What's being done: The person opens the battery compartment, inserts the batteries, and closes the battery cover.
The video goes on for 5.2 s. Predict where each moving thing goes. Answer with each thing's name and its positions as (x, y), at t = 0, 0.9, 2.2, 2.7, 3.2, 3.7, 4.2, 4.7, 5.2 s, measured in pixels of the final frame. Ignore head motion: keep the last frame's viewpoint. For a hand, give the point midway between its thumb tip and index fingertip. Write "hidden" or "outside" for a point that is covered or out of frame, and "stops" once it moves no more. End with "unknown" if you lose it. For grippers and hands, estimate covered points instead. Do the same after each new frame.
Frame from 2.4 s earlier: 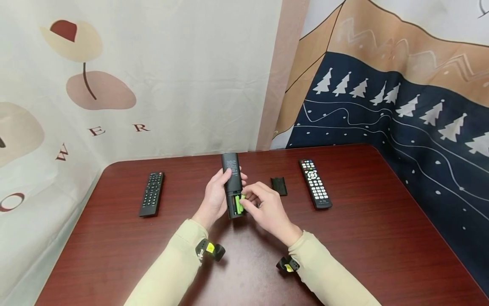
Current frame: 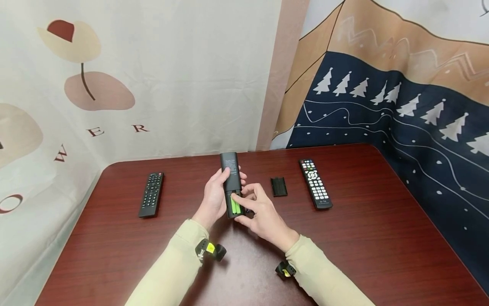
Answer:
right hand: (227, 208) (235, 205) (255, 190) (261, 187) (263, 186) stops

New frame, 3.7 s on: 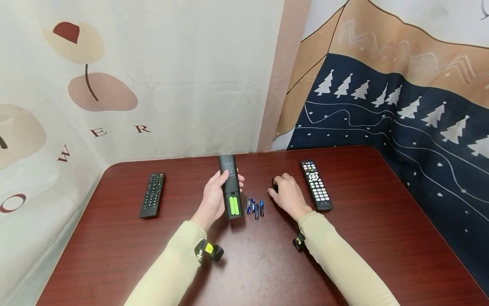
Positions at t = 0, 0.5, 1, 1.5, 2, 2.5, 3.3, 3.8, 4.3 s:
black battery cover: (276, 187) (276, 186) (277, 185) (273, 187) (267, 186) (259, 191) (249, 195) (243, 200) (237, 203)
right hand: (265, 188) (268, 188) (270, 186) (266, 186) (262, 185) (256, 187) (246, 192) (240, 197) (235, 201)

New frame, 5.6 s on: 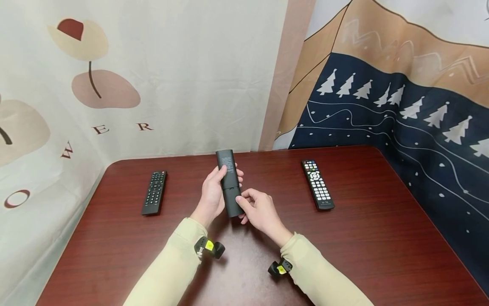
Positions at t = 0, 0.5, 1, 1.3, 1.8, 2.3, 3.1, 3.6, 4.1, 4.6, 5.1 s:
long black remote control: (229, 183) (227, 182) (226, 181) (227, 180) (226, 179) (225, 180) (213, 181) (208, 183) (201, 185) (196, 186) (193, 188)
left hand: (224, 165) (222, 164) (220, 163) (221, 163) (221, 162) (218, 164) (207, 163) (203, 167) (195, 170) (190, 173) (186, 175)
right hand: (230, 200) (229, 199) (223, 205) (224, 204) (223, 202) (223, 203) (229, 201) (236, 197) (248, 193) (261, 189) (277, 184)

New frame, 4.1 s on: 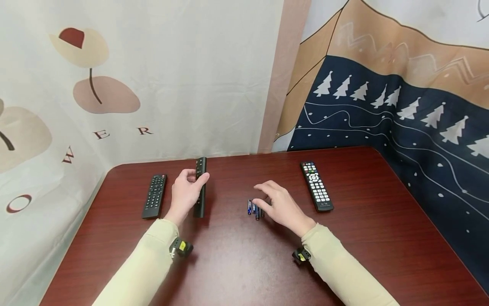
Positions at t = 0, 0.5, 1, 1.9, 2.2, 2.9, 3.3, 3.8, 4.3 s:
long black remote control: (200, 187) (196, 188) (193, 190) (191, 192) (191, 194) (189, 195) stops
black remote with white buttons: (316, 186) (316, 186) (316, 186) (316, 186) (314, 185) (315, 186) (315, 185) (313, 186) (303, 185)
left hand: (194, 173) (189, 175) (186, 177) (184, 182) (183, 182) (180, 182) (181, 183) (180, 181) (191, 178)
right hand: (247, 195) (260, 191) (276, 185) (298, 178) (303, 177) (308, 179) (308, 180) (307, 180) (297, 179)

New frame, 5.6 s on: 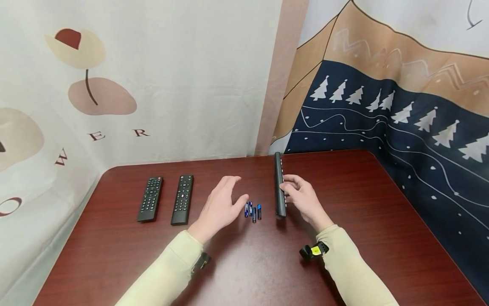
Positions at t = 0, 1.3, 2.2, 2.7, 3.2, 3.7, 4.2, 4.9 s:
black remote with white buttons: (280, 184) (273, 188) (275, 190) stops
small black battery cover: hidden (273, 209) (276, 210) (274, 210) (274, 210) (271, 211) (268, 209) (258, 209)
left hand: (237, 187) (270, 207) (274, 210) (273, 212) (271, 212) (271, 214) (268, 212) (257, 208)
right hand: (275, 181) (266, 175) (271, 173) (268, 175) stops

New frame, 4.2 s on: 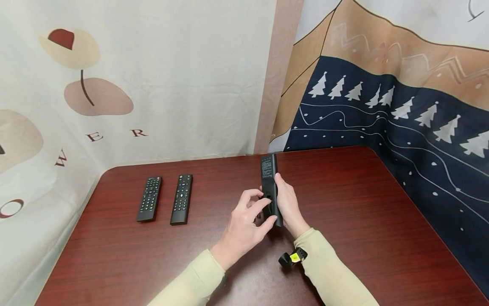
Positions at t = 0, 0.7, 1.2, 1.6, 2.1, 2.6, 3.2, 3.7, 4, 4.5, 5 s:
small black battery cover: (267, 208) (256, 208) (245, 207) (236, 208) (228, 210) (225, 210) (223, 210) (221, 209) (218, 206) stops
left hand: (267, 211) (256, 207) (243, 207) (235, 208) (227, 208) (223, 208) (219, 210) (218, 208) (218, 209) (225, 208) (235, 209)
right hand: (266, 175) (266, 175) (268, 174) (269, 173) (271, 171) (273, 171) stops

